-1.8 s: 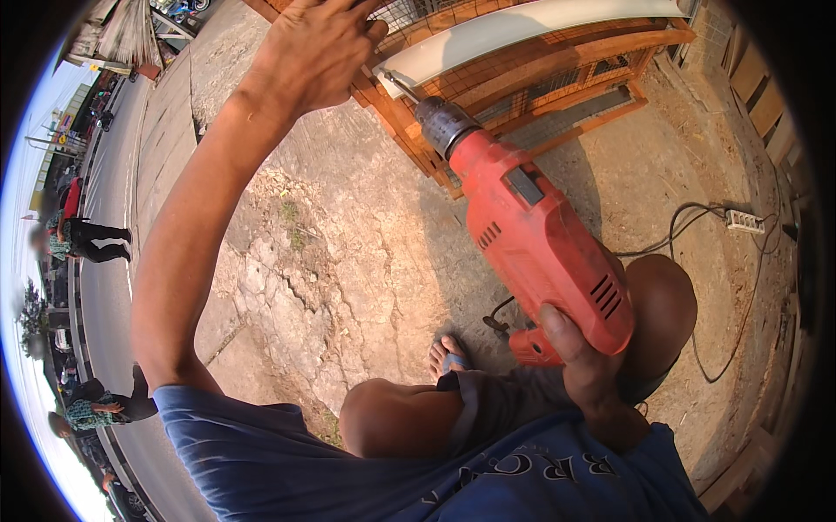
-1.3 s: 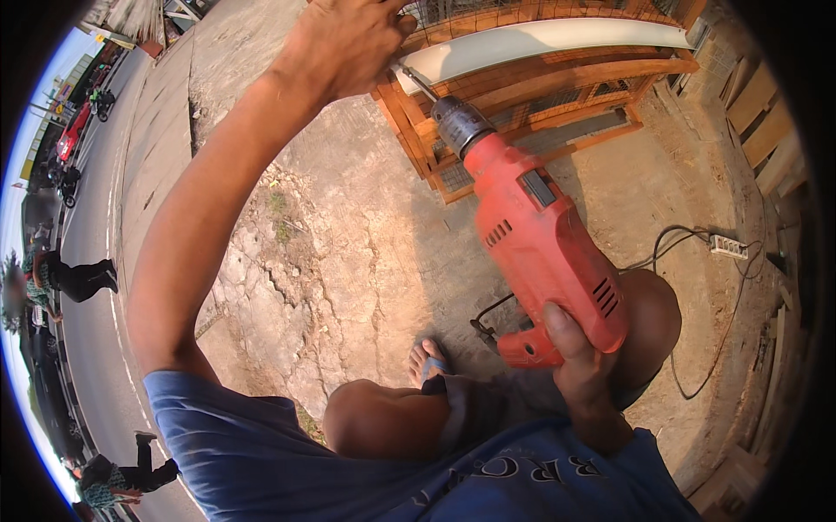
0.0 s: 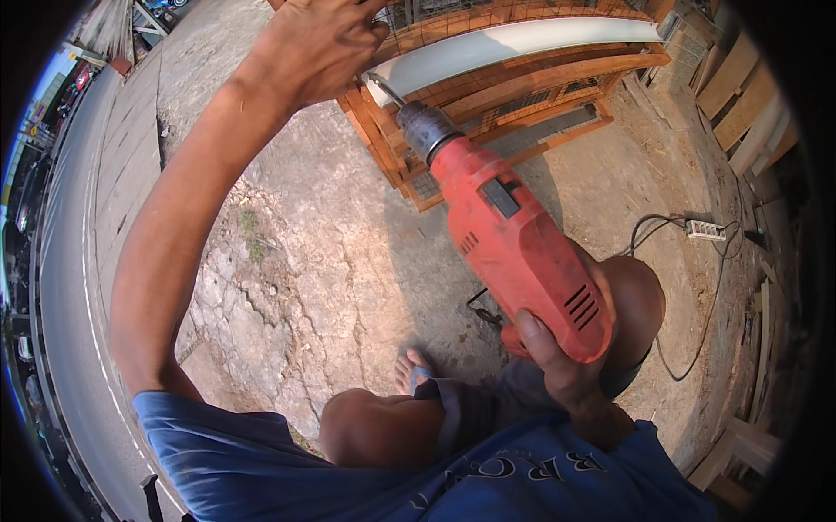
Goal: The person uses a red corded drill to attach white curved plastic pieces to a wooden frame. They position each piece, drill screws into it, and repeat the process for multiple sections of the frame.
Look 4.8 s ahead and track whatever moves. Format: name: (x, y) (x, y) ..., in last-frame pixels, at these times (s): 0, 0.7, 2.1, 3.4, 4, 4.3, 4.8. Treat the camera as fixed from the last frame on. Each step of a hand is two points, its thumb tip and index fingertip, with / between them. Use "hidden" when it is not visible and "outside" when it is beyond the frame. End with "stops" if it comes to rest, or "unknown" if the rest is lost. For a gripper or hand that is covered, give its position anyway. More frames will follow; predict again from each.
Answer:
red corded drill: (509, 239) (498, 235) (485, 239) (491, 245) stops
left hand: (363, 49)/(344, 40) (360, 50)/(339, 44) (420, 160)/(448, 166) (437, 145)/(458, 167) (415, 144)/(436, 152) (349, 92)/(364, 97) (361, 88)/(375, 105)
right hand: (520, 322)/(557, 243) (507, 321)/(557, 234) (489, 344)/(528, 235) (493, 350)/(537, 238) (514, 350)/(542, 243) (514, 355)/(527, 267) (511, 341)/(524, 270)

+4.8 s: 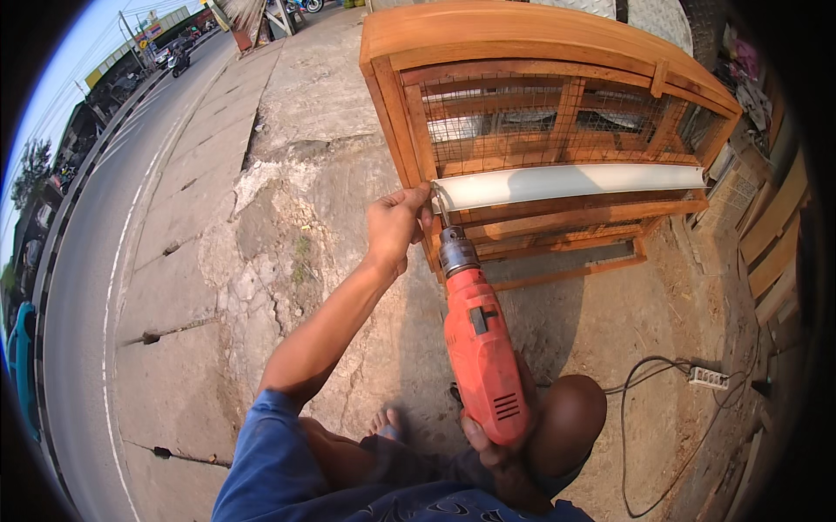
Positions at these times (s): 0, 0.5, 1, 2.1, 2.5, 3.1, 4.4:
red corded drill: (478, 341) (482, 354) (477, 356) (484, 372) (516, 376) (519, 363) (525, 338)
left hand: (427, 187)/(433, 205) (431, 197)/(435, 210) (431, 200)/(438, 213) (435, 201)/(439, 218) (425, 193)/(421, 186) (436, 190)/(425, 198) (438, 192)/(427, 202)
right hand: (469, 420)/(498, 369) (467, 439)/(515, 367) (461, 434)/(503, 368) (473, 449)/(489, 389) (509, 452)/(513, 395) (507, 441)/(511, 392) (518, 422)/(525, 377)

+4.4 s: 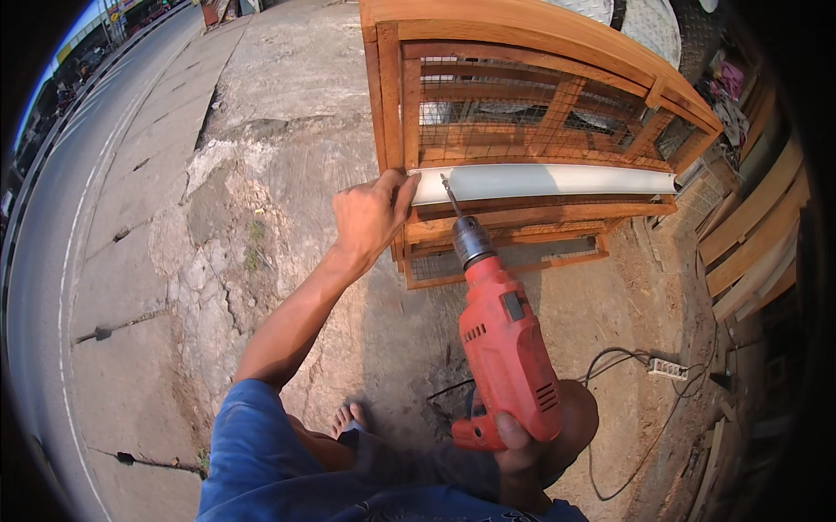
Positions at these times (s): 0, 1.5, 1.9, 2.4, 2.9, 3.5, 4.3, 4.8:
red corded drill: (504, 334) (493, 343) (487, 332) (488, 324) (519, 364) (670, 385) (588, 394) (587, 392)
left hand: (413, 179)/(400, 188) (422, 175)/(389, 149) (420, 169)/(388, 143) (423, 170)/(391, 146) (422, 171)/(385, 143) (344, 160)/(334, 145) (532, 237)/(540, 215) (547, 195)/(550, 167)
right hand: (502, 420)/(503, 373) (481, 419)/(510, 362) (474, 408)/(504, 353) (472, 400)/(524, 334) (533, 439)/(546, 381) (668, 415)/(663, 386) (587, 397)/(590, 392) (590, 197)/(596, 171)

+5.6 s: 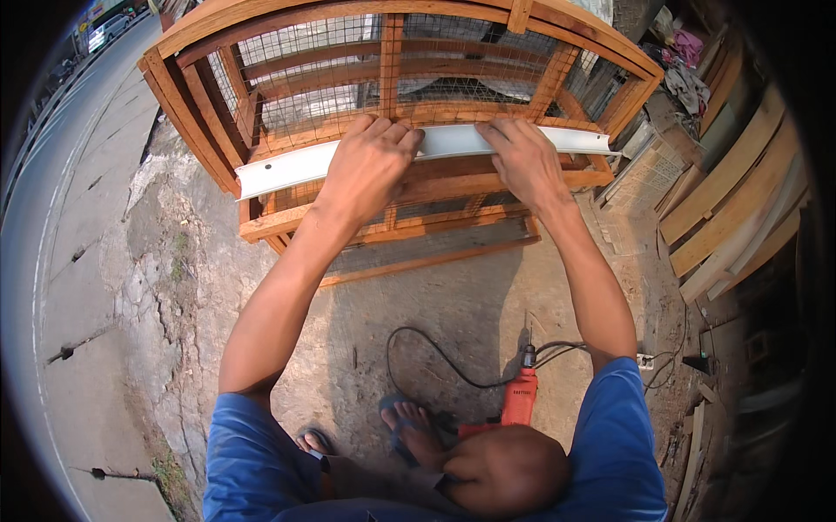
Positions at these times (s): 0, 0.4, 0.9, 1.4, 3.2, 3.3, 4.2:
white curved plastic strip: (438, 141) (442, 142) (427, 144) (426, 140) (416, 147) (414, 147) (451, 150)
left hand: (396, 166)/(413, 132) (403, 161)/(412, 136) (366, 169)/(384, 136) (354, 160)/(379, 133) (393, 163)/(347, 145) (391, 163)/(345, 146) (378, 168)/(333, 153)
right hand: (500, 147)/(485, 126) (507, 151)/(488, 124) (494, 154)/(481, 122) (501, 147)/(482, 122) (427, 161)/(423, 138) (432, 162)/(431, 138) (564, 126)/(563, 134)

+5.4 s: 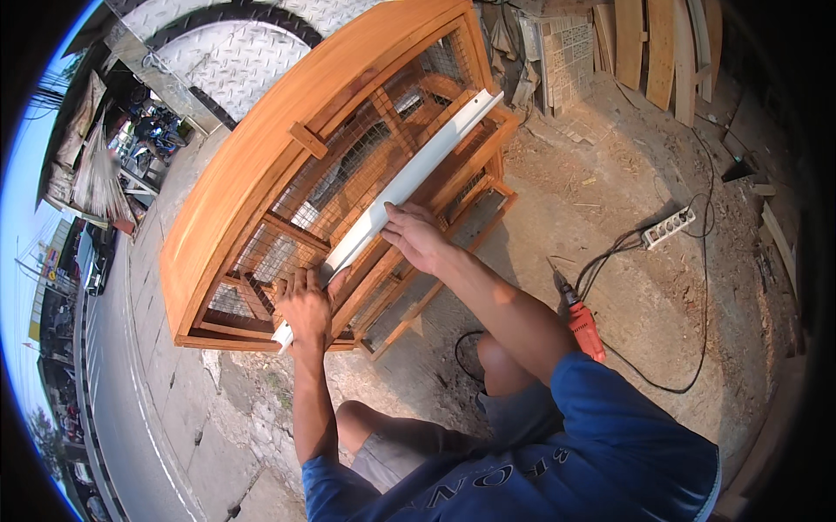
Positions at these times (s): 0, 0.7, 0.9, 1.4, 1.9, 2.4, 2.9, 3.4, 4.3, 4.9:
white curved plastic strip: (389, 200) (389, 200) (381, 216) (379, 220) (380, 215) (379, 213) (383, 213) (377, 224) stops
left hand: (343, 270)/(313, 269) (343, 267)/(316, 260) (349, 268)/(321, 267) (350, 265)/(322, 278) (346, 268)/(319, 280) (344, 268)/(319, 265) (348, 273)/(316, 275) (314, 364)/(287, 368) (301, 326)/(284, 335) (294, 320)/(283, 335)
right hand: (384, 205)/(379, 207) (379, 211)/(378, 217) (411, 177)/(408, 181) (405, 174)/(408, 180) (399, 175)/(401, 183) (397, 177)/(399, 182) (467, 128)/(457, 131) (482, 163)/(481, 157) (329, 297)/(320, 274) (325, 294)/(319, 272)

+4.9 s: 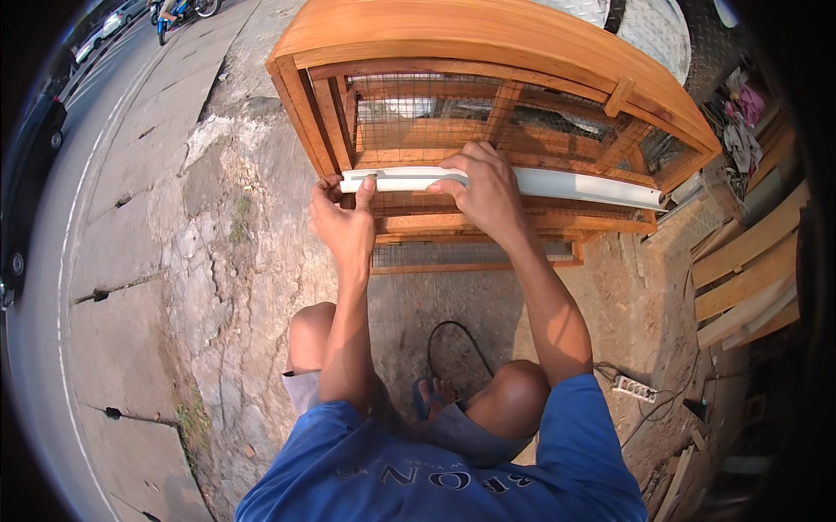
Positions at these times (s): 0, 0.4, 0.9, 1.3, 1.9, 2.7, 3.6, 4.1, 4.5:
white curved plastic strip: (520, 183) (509, 180) (506, 184) (504, 186) (505, 184) (488, 180) (494, 182) (477, 183) (538, 182)
left hand: (372, 178)/(338, 180) (368, 179)/(333, 180) (367, 184)/(335, 181) (369, 184)/(334, 182) (359, 180)/(333, 186) (363, 179)/(337, 186) (362, 182)/(339, 187) (375, 182)/(342, 180) (463, 193)/(464, 155)
right hand: (433, 188)/(446, 165) (420, 193)/(425, 168) (368, 188)/(405, 154) (384, 193)/(407, 153) (386, 178)/(402, 167) (479, 194)/(508, 154) (481, 179)/(505, 157) (502, 157)/(502, 165) (490, 156)/(492, 162)

